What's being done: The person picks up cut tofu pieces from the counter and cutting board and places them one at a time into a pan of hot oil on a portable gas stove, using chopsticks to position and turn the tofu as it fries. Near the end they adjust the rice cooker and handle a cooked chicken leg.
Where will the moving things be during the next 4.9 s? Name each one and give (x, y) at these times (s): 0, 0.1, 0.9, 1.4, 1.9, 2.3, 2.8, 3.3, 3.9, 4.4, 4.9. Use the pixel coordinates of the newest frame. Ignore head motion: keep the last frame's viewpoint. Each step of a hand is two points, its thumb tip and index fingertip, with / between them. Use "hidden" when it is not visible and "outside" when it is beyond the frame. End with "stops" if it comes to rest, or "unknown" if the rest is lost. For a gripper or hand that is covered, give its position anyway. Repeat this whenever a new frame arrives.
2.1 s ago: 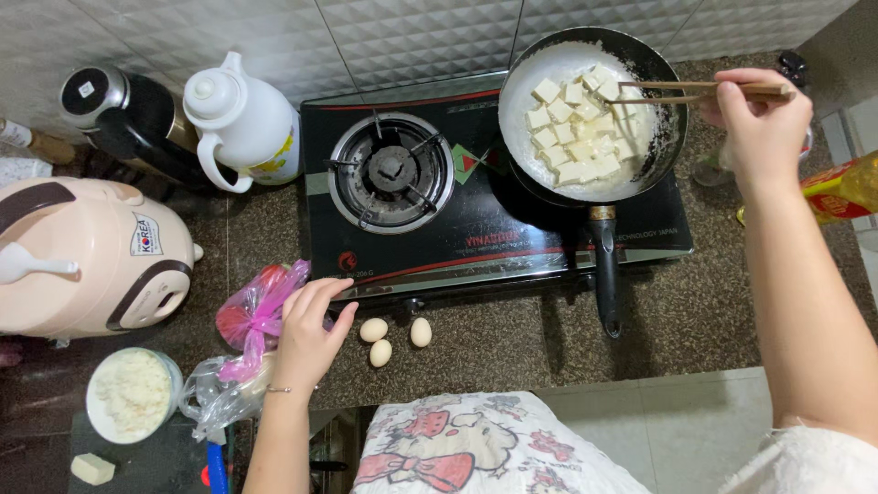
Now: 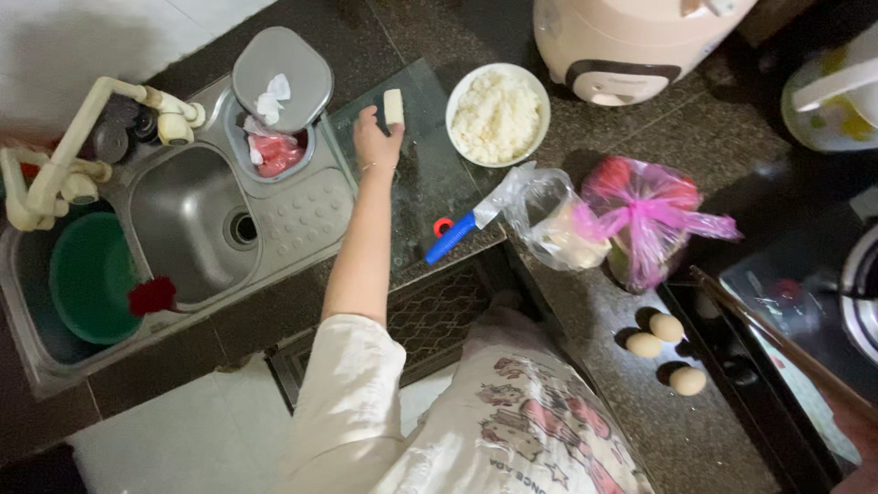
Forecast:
pair of long wooden chopsticks: hidden (778, 348) (727, 320) (697, 354) (713, 423) outside outside outside outside outside outside
white tofu cube: (395, 115) (395, 115) (396, 130) (496, 179) (616, 263) (777, 405) outside outside outside stops
white tofu cube: hidden hidden hidden (482, 180) (605, 253) (757, 371) outside (786, 375) (760, 365) outside outside
left hand: (405, 111)/(373, 88) (411, 108)/(370, 85) (399, 122)/(381, 108) (478, 183)/(480, 156) (604, 262)/(614, 217) (755, 383)/(781, 338) outside (782, 388)/(799, 346) (752, 378)/(769, 340) outside outside

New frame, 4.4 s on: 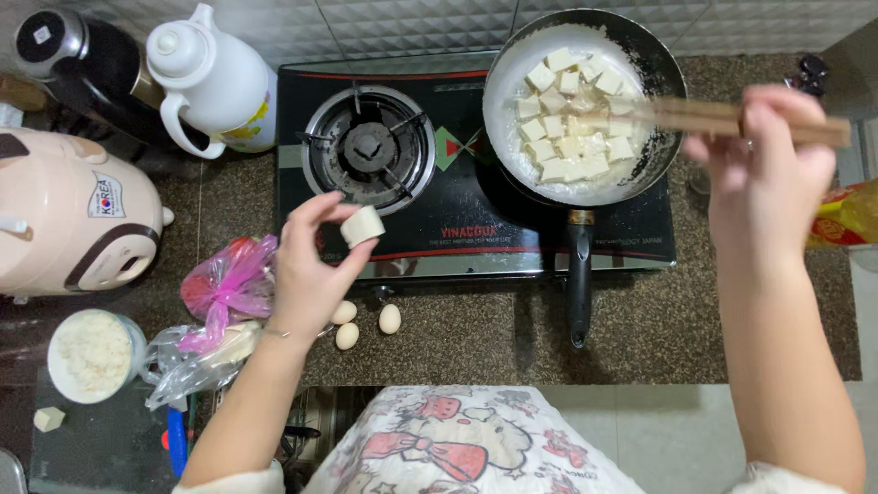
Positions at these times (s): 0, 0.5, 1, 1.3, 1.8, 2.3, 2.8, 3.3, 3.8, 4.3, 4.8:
pair of long wooden chopsticks: (734, 121) (613, 225) (769, 199) (704, 166) (783, 170) (805, 107) (759, 130) (754, 124) (566, 168) (353, 260) (373, 258)
white tofu cube: (361, 226) (458, 206) (594, 177) (559, 148) (650, 166) (639, 137) (644, 130) (643, 121) hidden hidden hidden
white tofu cube: (49, 419) (49, 419) (49, 419) (49, 419) (49, 419) (49, 419) (49, 419) (49, 419) (49, 419) (49, 419) (72, 382)
left hand: (368, 244)/(334, 200) (456, 226)/(451, 178) (437, 233)/(420, 173) (414, 235)/(403, 187) (370, 249)/(357, 209) (368, 252)/(356, 212) (366, 252)/(354, 214) (357, 258)/(345, 220) (238, 313)/(211, 296) (106, 400)/(78, 398) (89, 385)/(61, 360)
right hand: (746, 115)/(743, 113) (698, 220)/(687, 209) (848, 205)/(841, 198) (770, 162)/(760, 156) outside/(871, 166) (850, 94)/(846, 78) (777, 114)/(774, 108) (771, 115)/(770, 110) (650, 190)/(646, 191) (377, 248)/(377, 252) (403, 249)/(402, 251)

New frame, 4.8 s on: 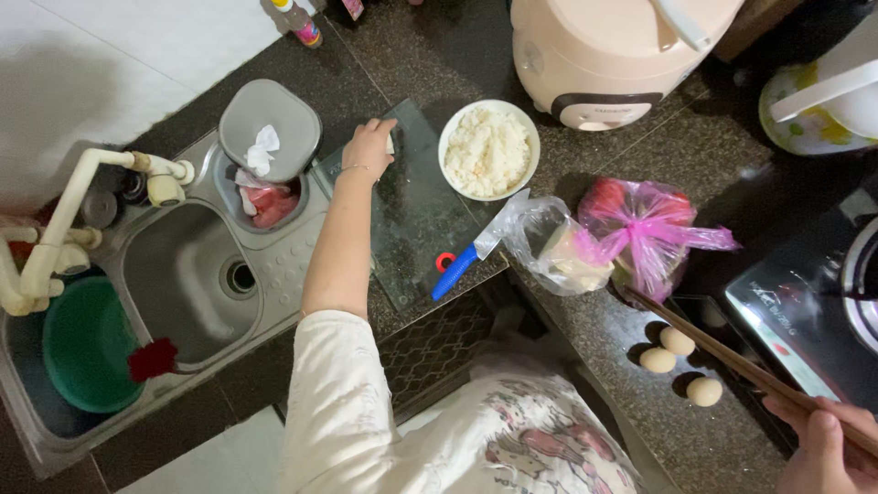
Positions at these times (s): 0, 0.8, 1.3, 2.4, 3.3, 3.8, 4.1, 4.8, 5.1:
pair of long wooden chopsticks: (755, 373) (666, 320) (744, 428) outside outside outside outside outside outside
white tofu cube: (387, 143) (549, 229) (750, 377) outside outside stops
white tofu cube: hidden (536, 227) (756, 375) (749, 329) (867, 397) outside outside outside outside
left hand: (392, 157)/(398, 119) (544, 249)/(554, 194) (731, 401)/(828, 351) (757, 337)/(760, 304) (852, 421)/outside outside outside (872, 491)/outside (862, 489)/outside
right hand: (825, 423)/(811, 415) (748, 368)/(741, 348) (817, 491)/(808, 478) outside outside outside outside outside outside

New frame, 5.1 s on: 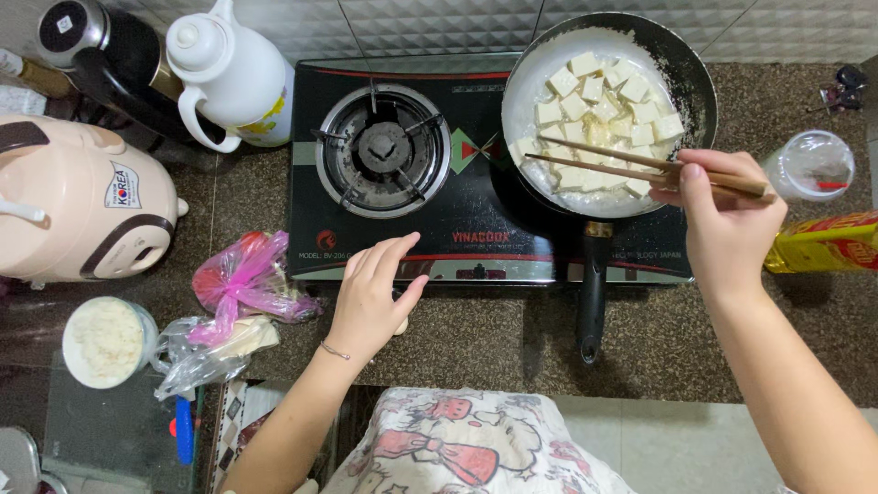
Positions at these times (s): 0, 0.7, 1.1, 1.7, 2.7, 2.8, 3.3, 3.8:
pair of long wooden chopsticks: (650, 169) (615, 186) (630, 162) (635, 115) (614, 159) (595, 180) (574, 232) (652, 162)
white tofu cube: (524, 150) (521, 147) (532, 121) (529, 118) (527, 131) (535, 133) (537, 159) (538, 156)
left hand: (423, 281)/(414, 236) (406, 286)/(396, 243) (403, 287)/(392, 245) (399, 290)/(391, 250) (400, 294)/(393, 256) (400, 295)/(392, 257) stops
right hand: (690, 164)/(683, 158) (636, 194)/(636, 182) (657, 168)/(653, 155) (672, 101)/(663, 94) (641, 167)/(637, 159) (617, 202)/(613, 190) (618, 287)/(578, 265) (689, 164)/(683, 147)

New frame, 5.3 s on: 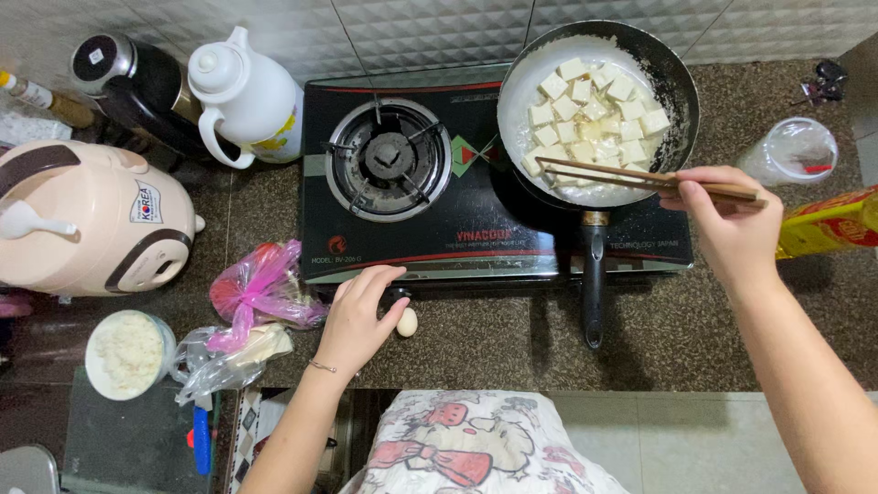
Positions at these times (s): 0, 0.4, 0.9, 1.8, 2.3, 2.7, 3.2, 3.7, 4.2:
pair of long wooden chopsticks: (649, 181) (753, 226) (664, 218) hidden hidden hidden hidden hidden hidden
beige rice cooker: (91, 217) (91, 217) (91, 217) (75, 188) (37, 218) (44, 241) (26, 247) (33, 248) (33, 248)
white plastic rice paddle: (34, 222) (34, 222) (34, 222) (39, 194) outside outside stops
black power cord with plug: hidden hidden hidden hidden outside outside (56, 120) (72, 126) (67, 100)
left hand: (405, 303)/(399, 271) (388, 301)/(378, 268) (327, 308)/(317, 282) (48, 214)/outside outside outside outside outside outside
right hand: (686, 184)/(680, 177) (730, 286)/(725, 264) (653, 264)/(666, 230) (138, 200)/(111, 170) (76, 282)/(47, 248) (140, 173)/(136, 154) (133, 166)/(113, 147) (137, 178)/(118, 171) (135, 142)/(134, 139)

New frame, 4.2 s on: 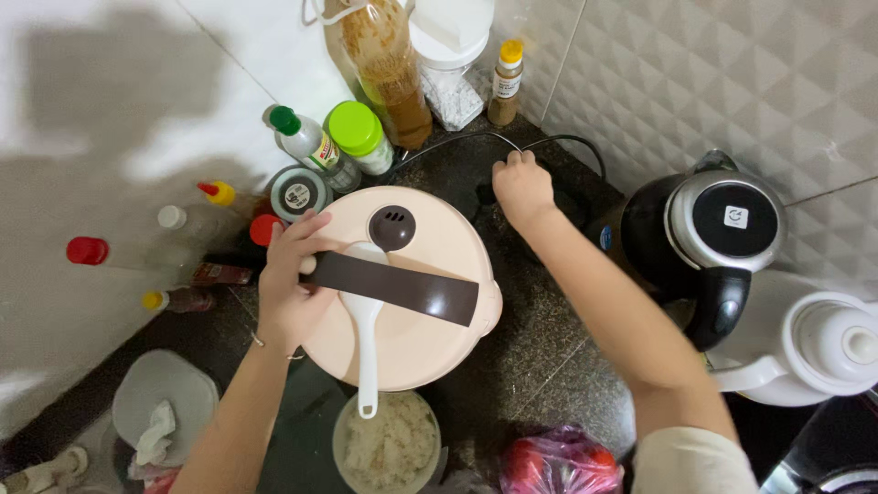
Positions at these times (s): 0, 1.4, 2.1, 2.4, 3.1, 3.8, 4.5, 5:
beige rice cooker: (391, 288) (401, 284) (401, 279) (402, 284) (413, 283) (471, 268) stops
black power cord with plug: (542, 158) (695, 115) (523, 203) (495, 159) (540, 75) outside (727, 4) (660, 75)
left hand: (342, 271)/(331, 246) (357, 262)/(348, 237) (356, 263)/(346, 236) (353, 264)/(344, 239) (371, 258)/(363, 232) (447, 244)/(424, 188) (444, 249)/(425, 197) (431, 231)/(421, 188)
right hand: (507, 179)/(507, 173) outside (490, 176)/(482, 168) (474, 166)/(462, 154) (561, 118)/(568, 108) unknown

